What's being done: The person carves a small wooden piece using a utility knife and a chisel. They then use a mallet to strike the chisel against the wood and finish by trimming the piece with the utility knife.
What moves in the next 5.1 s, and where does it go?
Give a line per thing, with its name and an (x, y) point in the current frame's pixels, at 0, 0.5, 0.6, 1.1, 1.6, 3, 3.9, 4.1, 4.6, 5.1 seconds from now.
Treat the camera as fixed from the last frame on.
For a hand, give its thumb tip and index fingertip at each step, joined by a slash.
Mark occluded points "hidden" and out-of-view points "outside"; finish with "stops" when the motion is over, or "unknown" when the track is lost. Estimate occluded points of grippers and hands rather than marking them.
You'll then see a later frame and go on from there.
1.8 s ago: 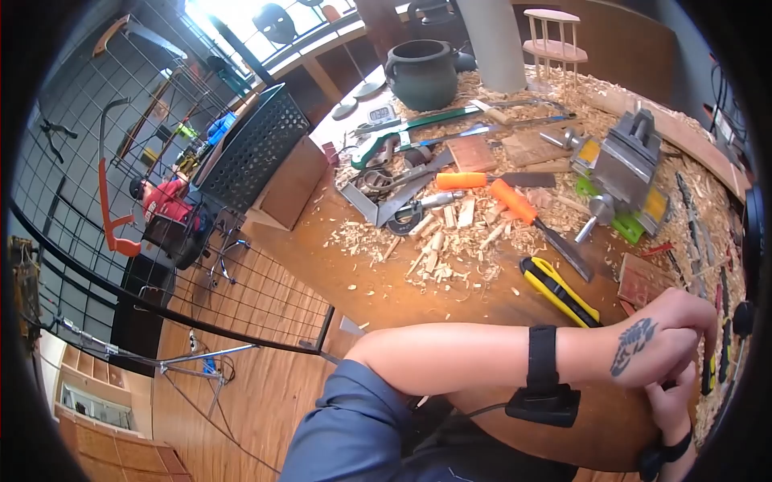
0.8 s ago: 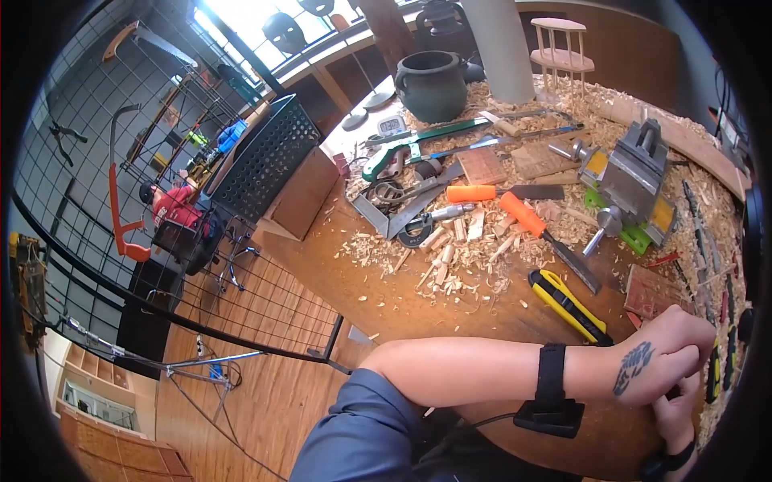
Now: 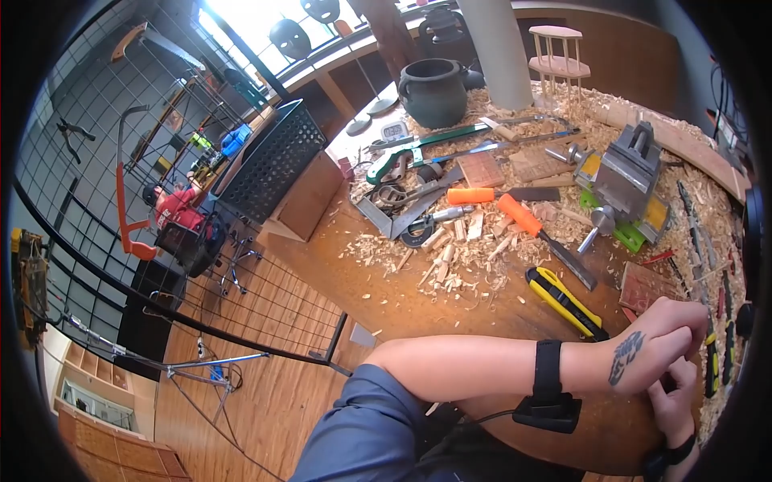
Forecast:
left hand: (688, 338)/(682, 350) (706, 322)/(698, 332) (710, 333)/(707, 338) (712, 310)/(716, 320) (708, 325)/(709, 340) (480, 116)/(492, 106) (476, 199)/(488, 190) (472, 200)/(484, 190) (641, 187)/(649, 184) (680, 163)/(677, 157)
right hand: (644, 387)/(649, 367) (650, 372)/(651, 356) (650, 370)/(649, 359) (651, 369)/(648, 362) (651, 369)/(649, 363) (646, 373)/(645, 368) stops

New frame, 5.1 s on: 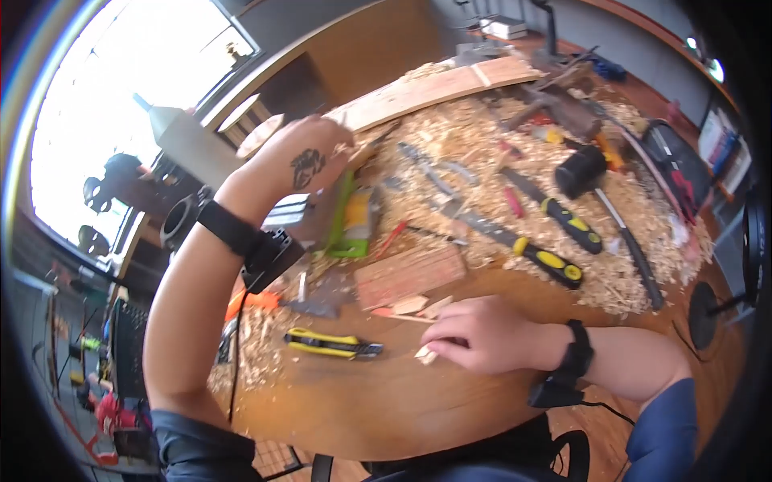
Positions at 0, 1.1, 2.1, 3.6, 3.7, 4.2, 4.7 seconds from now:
orange-handled chisel: (285, 304) (265, 315) (311, 346) (342, 322) (345, 325) (357, 318) (372, 321)
small carved wooden piece: (428, 353) (431, 351) (429, 349) (430, 345) (430, 345) (433, 346) (435, 337)
left hand: (335, 155)/(337, 150) (228, 324)/(221, 305) (310, 335)/(303, 356) (335, 313)/(328, 330) (337, 316)/(330, 332) (350, 297)/(335, 321) (392, 315)/(365, 336)
right hand: (432, 350)/(430, 346) (433, 348)/(429, 345) (434, 344)/(428, 339) (441, 339)/(429, 336) (441, 338)/(429, 336) (438, 340)/(427, 338) (640, 254)/(638, 226)

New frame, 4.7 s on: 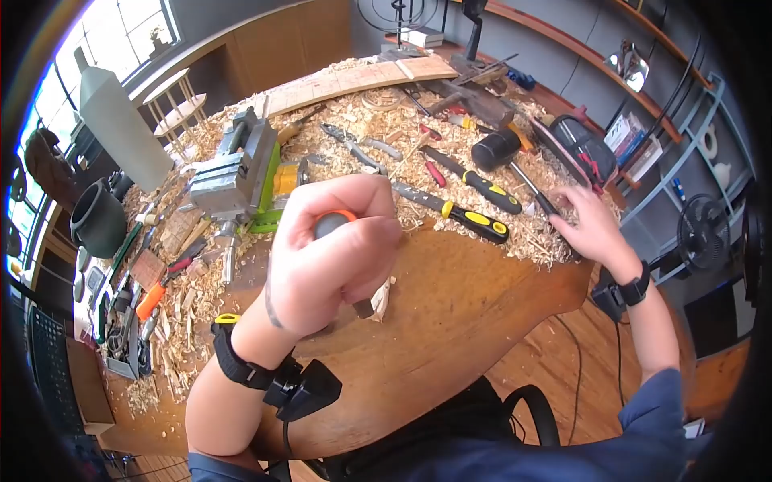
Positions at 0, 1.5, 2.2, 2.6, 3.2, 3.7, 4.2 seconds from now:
orange-handled chisel: (346, 255) (357, 248) (358, 251) (365, 253) (309, 257) (319, 256) (321, 259)
black rubber mallet: (517, 172) (581, 7) (486, 116) (475, 139) (549, 165) (530, 181) (491, 194)
left hand: (393, 220)/(360, 253) (419, 240)/(384, 253) (411, 240)/(387, 254) (409, 246)/(398, 240) (360, 244)/(307, 253) (375, 249)/(320, 254) (370, 258)/(320, 261)
right hand: (557, 211)/(553, 189) (641, 201)/(640, 138) (609, 220)/(606, 163) (593, 238)/(596, 181) (570, 214)/(571, 225) (561, 227)/(568, 225) (390, 307)/(374, 299)

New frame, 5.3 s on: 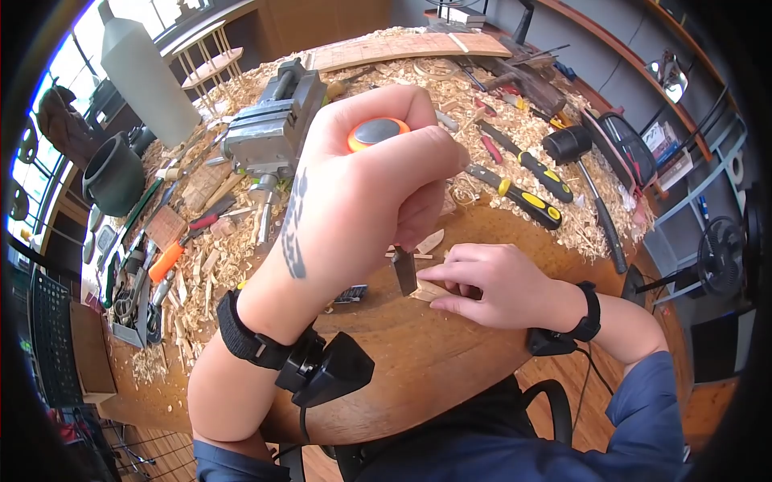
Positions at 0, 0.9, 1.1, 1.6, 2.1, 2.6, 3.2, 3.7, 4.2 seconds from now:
orange-handled chisel: (392, 205) (398, 210) (403, 210) (388, 215) (376, 213) (395, 208) (410, 194) (426, 203) (425, 211)
black rubber mallet: (585, 172) (585, 172) (585, 172) (585, 172) (585, 172) (585, 172) (635, 135) hidden (685, 97)
left hand: (453, 142)/(404, 172) (447, 141)/(403, 167) (452, 149)/(411, 171) (433, 152)/(398, 181) (418, 142)/(383, 172) (451, 169)/(416, 200) (463, 177)/(438, 205) (482, 197)/(465, 218) (483, 201)/(472, 208)
right hand: (439, 309)/(427, 280) (439, 305)/(426, 284) (437, 305)/(426, 287) (435, 305)/(426, 287) (564, 240)/(561, 216) (606, 232)/(613, 213) (642, 211)/(638, 202) (695, 257)/(696, 174) (674, 238)/(677, 168)

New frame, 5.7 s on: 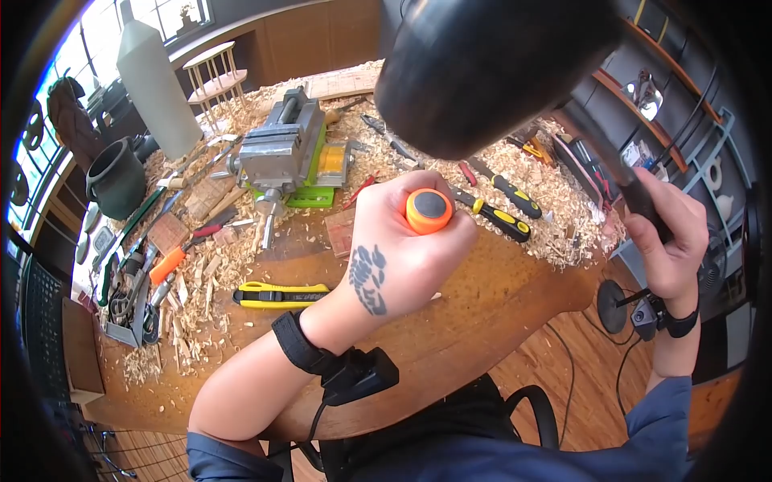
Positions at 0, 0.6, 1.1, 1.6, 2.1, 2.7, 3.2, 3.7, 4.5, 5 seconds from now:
orange-handled chisel: (426, 223) (407, 213) (383, 215) (321, 166) (146, 247) (199, 250) stops
black rubber mallet: (555, 102) (576, 153) (569, 193) stops
small carved wooden piece: (433, 296) (433, 296) (433, 296) (433, 296) (407, 270) (402, 268) (396, 281) (397, 272) (394, 257) (391, 266)
left hand: (465, 212)/(447, 228) (454, 203)/(430, 223) (430, 190)/(398, 203) (402, 142)/(359, 176) (87, 200)/(97, 212) (214, 228)/(213, 213) (389, 302)/(385, 297) (386, 295)/(385, 287) (375, 289)/(375, 259) (377, 295)/(377, 284)
right hand: (616, 228)/(619, 175) (610, 216)/(604, 210) (587, 230)/(588, 236) (463, 301)/(457, 286) (413, 282)/(399, 268) (409, 291)/(388, 268) (403, 302)/(387, 283) (406, 276)/(392, 260) (406, 278)/(391, 265) (404, 289)/(391, 276)

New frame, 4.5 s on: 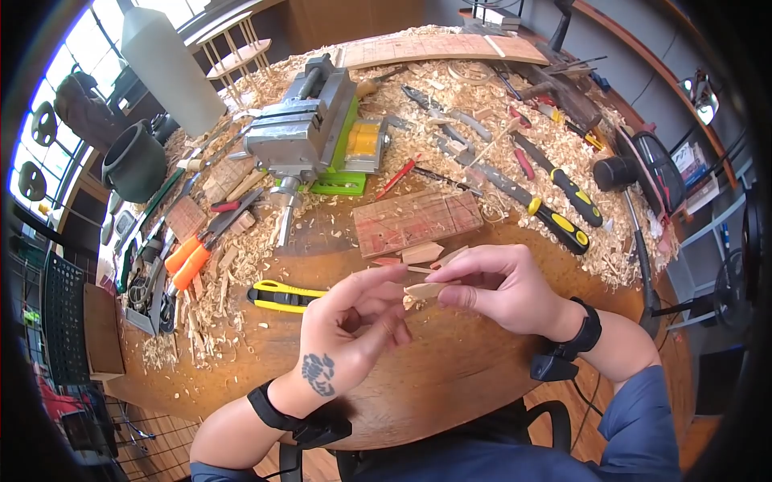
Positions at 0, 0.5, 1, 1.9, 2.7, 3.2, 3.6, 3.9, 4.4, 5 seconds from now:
yellow and black utility knife: (302, 299) (302, 299) (302, 299) (302, 299) (302, 299) (342, 303) (342, 298) (345, 312) (362, 313) (363, 307)
small carved wooden piece: (425, 292) (421, 298) (423, 293) (424, 284) (451, 251) (441, 244) (432, 267) (432, 281) (439, 278) (455, 291)
left hand: (402, 308)/(406, 271) (404, 314)/(407, 300) (403, 307)/(413, 300) (403, 300)/(409, 305) (317, 313)/(332, 284) (326, 319)/(347, 280) (344, 307)/(361, 277) (370, 319)/(369, 289) (369, 322)/(393, 284) (369, 311)/(394, 275)
right hand: (440, 300)/(424, 281) (437, 310)/(424, 292) (439, 303)/(422, 292) (436, 297)/(424, 289) (456, 261)/(443, 246) (459, 259)/(448, 242) (449, 278)/(435, 265) (443, 292)/(427, 282) (442, 303)/(428, 289) (442, 306)/(415, 314)

